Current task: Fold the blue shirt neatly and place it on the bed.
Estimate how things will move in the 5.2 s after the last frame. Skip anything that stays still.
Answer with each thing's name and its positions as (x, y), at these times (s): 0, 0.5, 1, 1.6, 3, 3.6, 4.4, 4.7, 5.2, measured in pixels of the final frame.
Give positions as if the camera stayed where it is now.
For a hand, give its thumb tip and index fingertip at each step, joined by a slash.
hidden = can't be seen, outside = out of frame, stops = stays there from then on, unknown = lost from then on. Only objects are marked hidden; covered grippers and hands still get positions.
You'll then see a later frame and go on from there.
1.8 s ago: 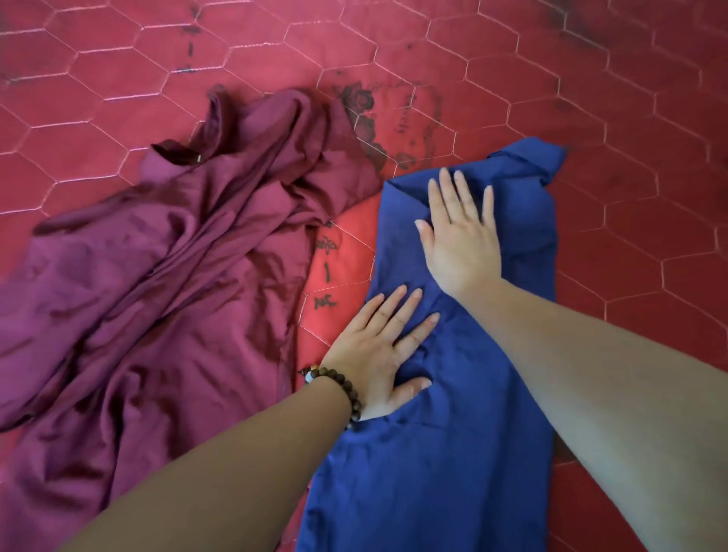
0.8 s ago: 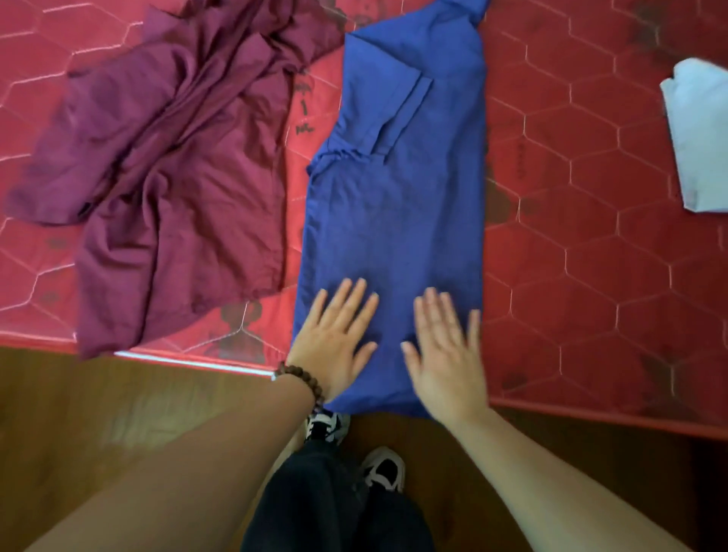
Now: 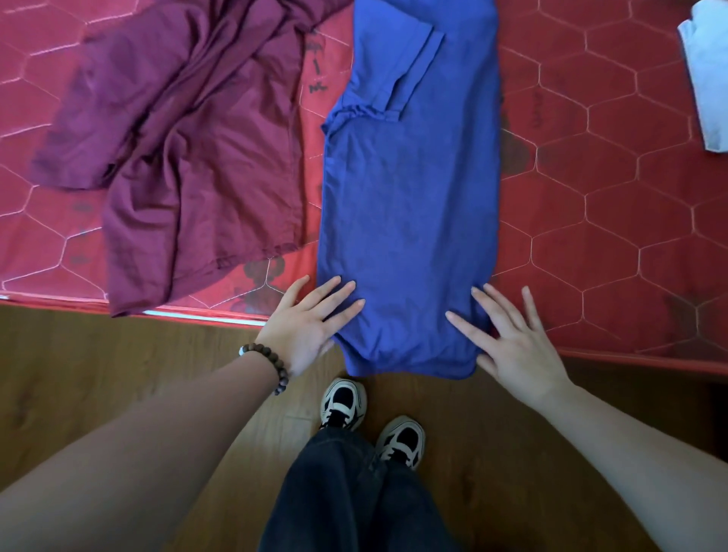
blue short-sleeved shirt: (412, 176) (418, 135) (420, 148) (422, 148) (421, 135) (421, 143) (421, 135) (422, 137) (411, 143)
left hand: (326, 340)/(355, 300) (344, 165)/(360, 183) (315, 176)/(325, 194) (336, 194)/(321, 194) (393, 185)/(397, 153) (316, 169)/(349, 144) (327, 157)/(355, 143) (320, 126)/(322, 138) (355, 76)/(353, 98)
right hand: (478, 354)/(455, 310) (475, 197)/(473, 216) (493, 198)/(496, 226) (483, 189)/(492, 216) (412, 187)/(421, 154) (520, 191)/(476, 151) (504, 160)/(465, 138) (512, 150)/(483, 150) (480, 90)/(484, 111)

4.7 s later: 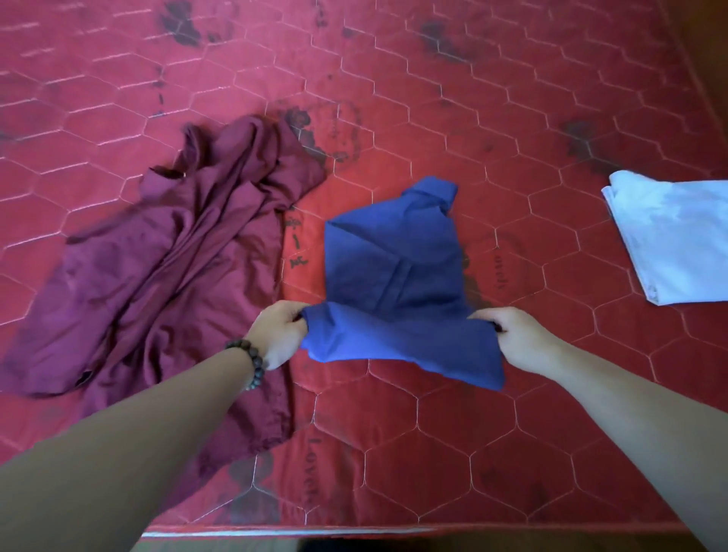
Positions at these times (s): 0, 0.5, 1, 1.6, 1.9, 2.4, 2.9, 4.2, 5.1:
blue short-sleeved shirt: (398, 290) (390, 273) (389, 238) (390, 252) (387, 254) (386, 260) (380, 261) (390, 242) (413, 312)
left hand: (304, 325)/(307, 334) (334, 261)/(332, 275) (309, 222)/(310, 233) (313, 243)/(299, 244) (402, 282)/(391, 248) (379, 288)/(360, 256) (463, 320)/(457, 271) (361, 305)/(368, 286) (340, 265)/(328, 248)
right hand: (485, 334)/(459, 337) (448, 265)/(453, 282) (458, 222)/(459, 224) (456, 222)/(469, 218) (409, 240)/(407, 216) (409, 241)/(409, 214) (448, 225)/(399, 220) (463, 281)/(453, 271) (438, 244)/(451, 242)

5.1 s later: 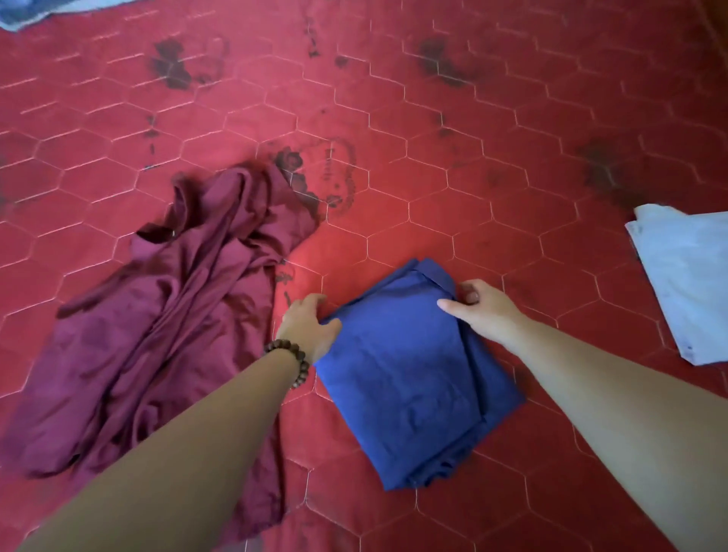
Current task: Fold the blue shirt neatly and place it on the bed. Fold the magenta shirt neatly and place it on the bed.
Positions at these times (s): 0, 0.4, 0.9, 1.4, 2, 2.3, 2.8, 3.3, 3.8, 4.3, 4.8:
blue short-sleeved shirt: (412, 373) (415, 376) (392, 340) (388, 341) (394, 352) (464, 369) outside outside outside outside outside
left hand: (333, 322)/(322, 300) (386, 305)/(367, 312) (310, 316)/(299, 316) (318, 323)/(306, 330) (333, 334)/(328, 334) (388, 343)/(387, 346) (668, 283)/(663, 286) (691, 273)/(665, 288) (718, 268)/(681, 253) outside/(711, 242) outside
right hand: (437, 300)/(454, 291) (423, 302)/(437, 299) (417, 298)/(427, 275) (433, 288)/(444, 284) (442, 322)/(438, 299) (528, 333)/(528, 296) outside outside outside outside outside

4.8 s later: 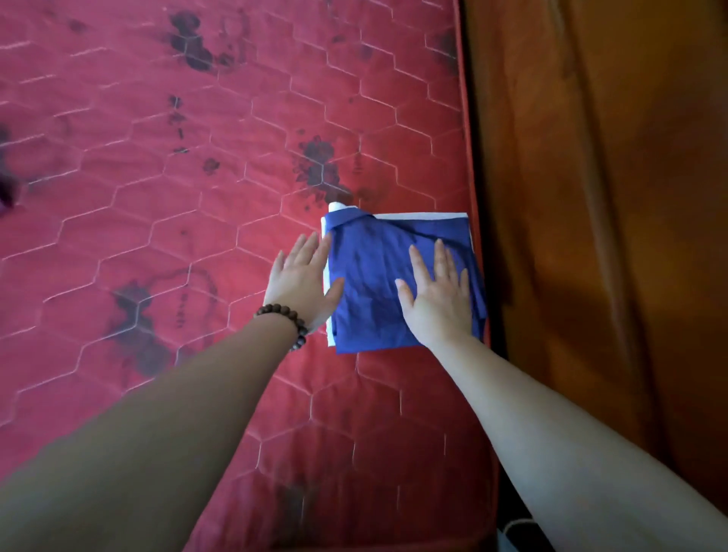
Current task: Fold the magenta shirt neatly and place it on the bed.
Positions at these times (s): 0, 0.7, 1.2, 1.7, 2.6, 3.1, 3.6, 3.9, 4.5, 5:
magenta button-up shirt: (5, 189) (5, 189) (5, 189) outside outside hidden hidden hidden hidden hidden
left hand: (341, 275)/(325, 229) outside outside outside unknown
right hand: (401, 281)/(416, 247) outside outside outside outside unknown

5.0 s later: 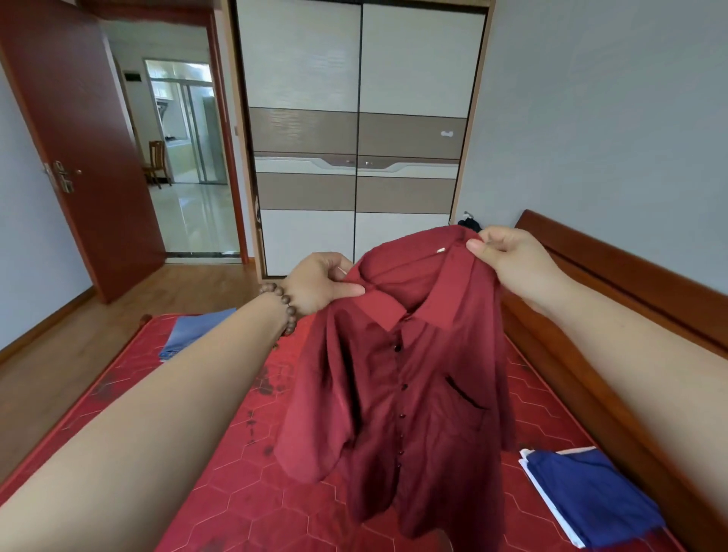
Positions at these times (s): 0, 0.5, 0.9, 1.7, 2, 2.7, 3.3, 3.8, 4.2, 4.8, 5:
magenta button-up shirt: (404, 387) (391, 416) (389, 434) (474, 428) (492, 439) (513, 445) (512, 430) (539, 417) (508, 420) (507, 420) (526, 411)
left hand: (361, 291)/(353, 283) (353, 294)/(345, 305) (344, 269)/(342, 277) (432, 260)/(413, 282) (496, 254)/(479, 284) (500, 288)/(507, 278) (485, 314)/(464, 305) (464, 326)/(459, 322) (460, 305)/(443, 327) (454, 313)/(459, 317) (482, 313)/(476, 309)
right hand: (465, 240)/(468, 257) (491, 250)/(490, 275) (486, 282)/(484, 289) (519, 250)/(539, 270) (496, 248)/(508, 275) (513, 291)/(532, 278) (499, 256)/(502, 257) (554, 252)/(561, 252) (583, 256)/(581, 251) (575, 250)/(567, 256) (565, 247)/(561, 254)

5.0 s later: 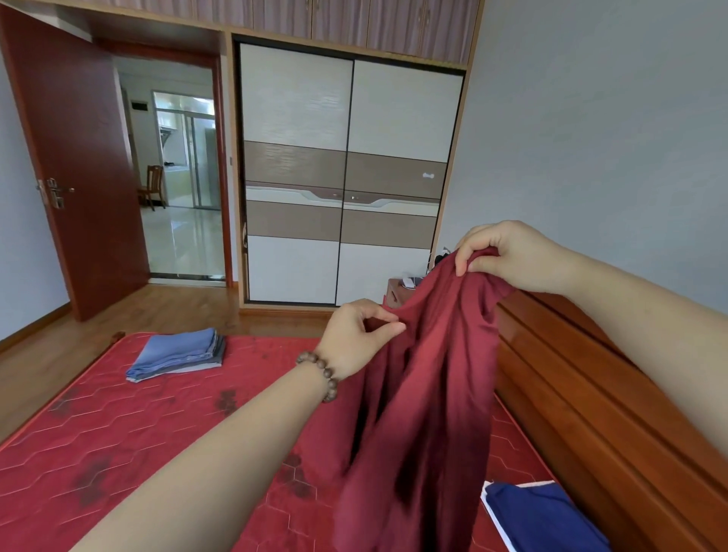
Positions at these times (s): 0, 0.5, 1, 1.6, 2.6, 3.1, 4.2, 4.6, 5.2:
magenta button-up shirt: (415, 404) (436, 397) (404, 401) (392, 401) (385, 522) outside outside outside outside
left hand: (401, 326)/(398, 322) (441, 331)/(418, 348) (410, 297)/(382, 305) (388, 315)/(351, 319) (343, 456)/(321, 460) outside outside outside outside
right hand: (467, 270)/(457, 275) (473, 268)/(462, 272) (480, 289)/(472, 284) (465, 277)/(470, 270) (451, 386)/(441, 380) (388, 452)/(369, 441) outside outside (383, 476)/(381, 465)

